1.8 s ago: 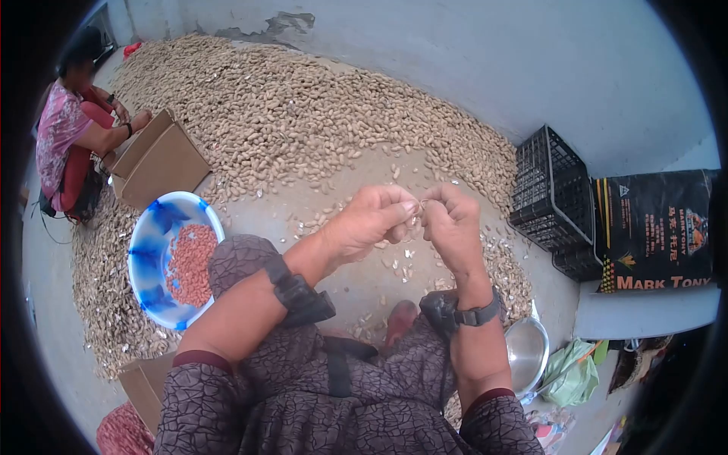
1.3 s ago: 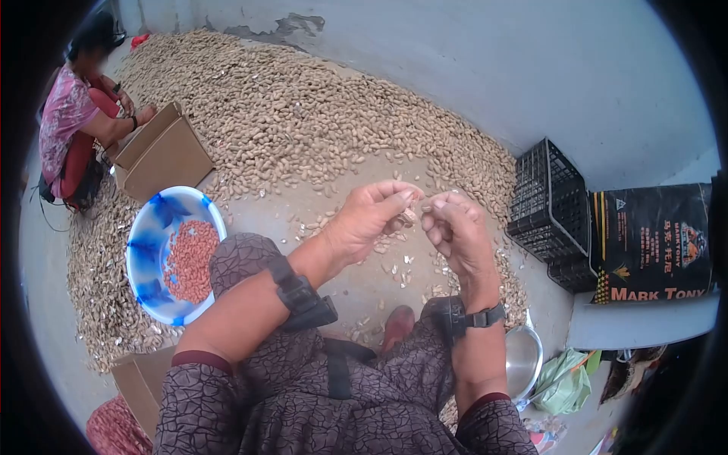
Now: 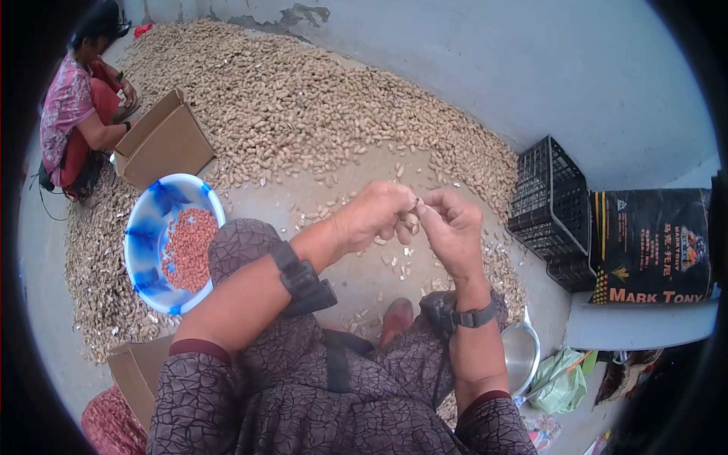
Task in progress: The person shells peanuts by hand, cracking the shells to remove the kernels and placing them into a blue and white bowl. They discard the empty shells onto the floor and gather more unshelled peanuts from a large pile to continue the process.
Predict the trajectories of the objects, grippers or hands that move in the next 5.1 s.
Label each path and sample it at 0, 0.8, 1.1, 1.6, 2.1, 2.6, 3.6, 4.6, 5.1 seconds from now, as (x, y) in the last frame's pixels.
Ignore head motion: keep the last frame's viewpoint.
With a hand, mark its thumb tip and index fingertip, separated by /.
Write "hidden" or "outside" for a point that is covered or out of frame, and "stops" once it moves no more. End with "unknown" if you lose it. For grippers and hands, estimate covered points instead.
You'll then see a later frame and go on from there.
peanut in shell: hidden hidden hidden (423, 211) (421, 210) (422, 199) (434, 203) (420, 172) (470, 223)
left hand: (413, 200)/(416, 212) (405, 196)/(417, 209) (430, 219)/(434, 221) (424, 208)/(426, 218) (415, 205)/(418, 209) (419, 199)/(429, 196) (433, 199)/(444, 200) (410, 168)/(429, 164) (376, 155)/(395, 169)
right hand: (422, 208)/(422, 206) (505, 179)/(496, 197) (451, 175)/(418, 200) (438, 184)/(413, 200) (427, 209)/(428, 199) (427, 203)/(429, 187) (419, 203)/(406, 192) (430, 176)/(417, 168) (475, 219)/(476, 219)

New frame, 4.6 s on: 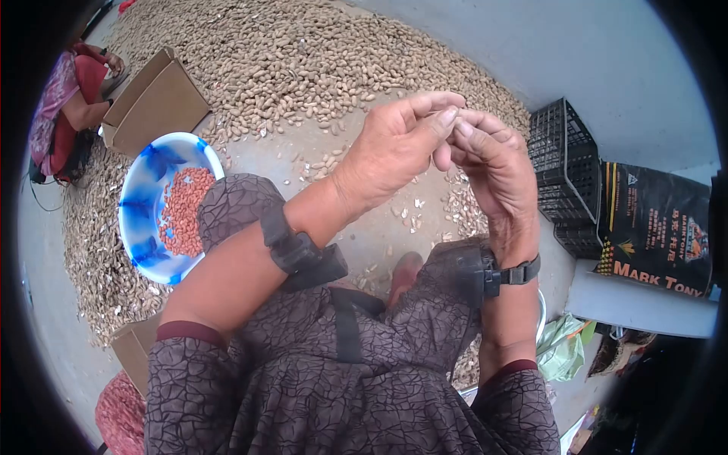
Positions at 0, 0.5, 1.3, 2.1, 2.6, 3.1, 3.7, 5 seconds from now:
peanut in shell: (457, 117) (491, 178) hidden hidden hidden hidden (447, 167) (500, 196)
left hand: (449, 111)/(466, 109) (412, 93)/(431, 111) (402, 106)/(410, 125) (408, 109)/(416, 131) (416, 121)/(420, 143) (415, 119)/(420, 138) (426, 137)/(434, 154) (499, 186)/(490, 208)
right hand: (468, 122)/(452, 113) (496, 174)/(497, 174) (421, 230)/(416, 229) (417, 240)/(412, 241) (420, 239)/(416, 238) (413, 237)/(416, 234) (454, 167)/(455, 165) (498, 204)/(510, 207)

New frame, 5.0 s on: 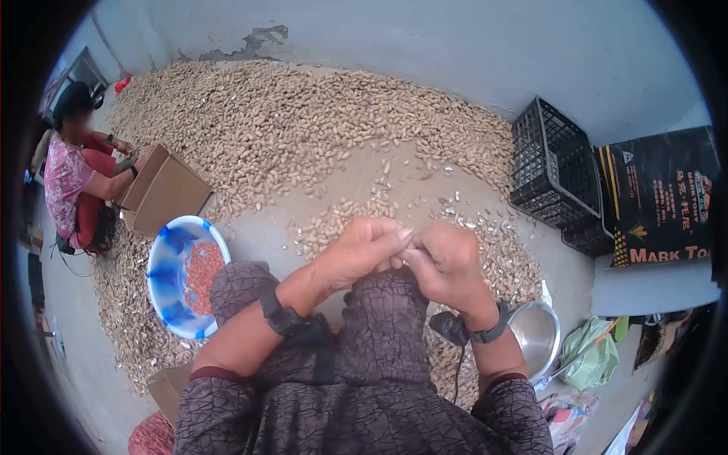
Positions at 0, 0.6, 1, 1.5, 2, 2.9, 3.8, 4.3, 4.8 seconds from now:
peanut in shell: (411, 242) (428, 279) (412, 261) (404, 228) (399, 225) (383, 212) (397, 223) (398, 224) (384, 221)
left hand: (407, 234)/(409, 253) (426, 270)/(414, 297) (407, 252)/(392, 285) (393, 240)/(389, 228) (394, 229)/(398, 227) (375, 214)/(387, 221) (389, 224)/(393, 217) (397, 231)/(390, 228) (378, 218)/(376, 224)
right hand: (408, 251)/(420, 250) (419, 294)/(432, 293) (413, 273)/(425, 273) (408, 219)/(409, 236) (403, 220)/(398, 246) (387, 219)/(385, 241) (401, 226)/(388, 233) (401, 231)/(392, 231) (385, 235)/(378, 231)

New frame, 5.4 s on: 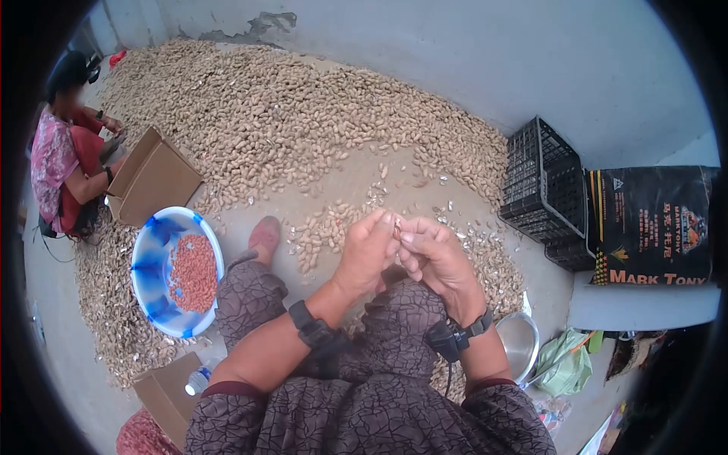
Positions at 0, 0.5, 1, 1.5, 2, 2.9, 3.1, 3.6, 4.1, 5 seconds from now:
small heap of unshelled peanuts: (330, 227) (330, 227) (330, 227) (330, 227) (331, 225) (342, 209) (349, 217) (346, 205) (344, 200) (343, 193)
left hand: (389, 217)/(401, 228) (392, 210)/(407, 227) (333, 138)/(345, 158) (289, 94)/(299, 98) (285, 151)/(291, 154) (298, 173)/(303, 176) (310, 179)/(315, 182) (318, 183)/(322, 188) (323, 188)/(328, 193) (321, 191)/(326, 195)
right hand: (406, 233)/(396, 234) (401, 235)/(403, 229) (445, 241)/(449, 237) (384, 233)/(377, 220) (308, 274)/(299, 272) (345, 256)/(343, 253) (349, 275)/(350, 275) (360, 241)/(361, 239) (365, 224)/(368, 219) (378, 219)/(383, 214)

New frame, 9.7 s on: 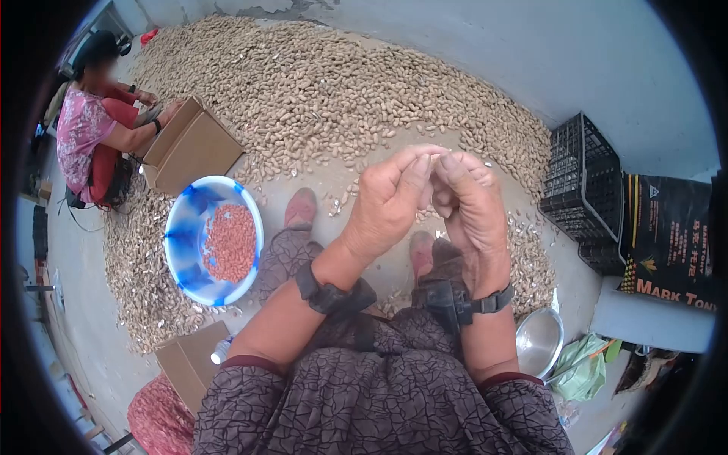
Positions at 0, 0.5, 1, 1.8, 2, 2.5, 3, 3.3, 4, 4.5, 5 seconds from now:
peanut in shell: (435, 160) (416, 154) (389, 152) (414, 164) (433, 164) (415, 159) (419, 164) (429, 165) (416, 161) (436, 166) (434, 168)
left hand: (426, 161)/(443, 153) (406, 152)/(428, 148) (376, 148)/(401, 149) (402, 153)/(424, 156) (419, 159)/(425, 162) (405, 151)/(415, 165) (404, 155)/(413, 167) (414, 160)/(422, 172) (406, 151)/(432, 164) (425, 167)/(449, 177) (423, 172)/(447, 180)
right hand: (446, 156)/(437, 171) (424, 152)/(422, 166) (404, 150)/(394, 160) (425, 163)/(415, 169) (434, 162)/(426, 169) (427, 164)/(418, 170) (431, 164)/(423, 169) (440, 165)/(433, 170) (430, 163)/(422, 162) (448, 160)/(435, 169) (445, 162)/(438, 168)

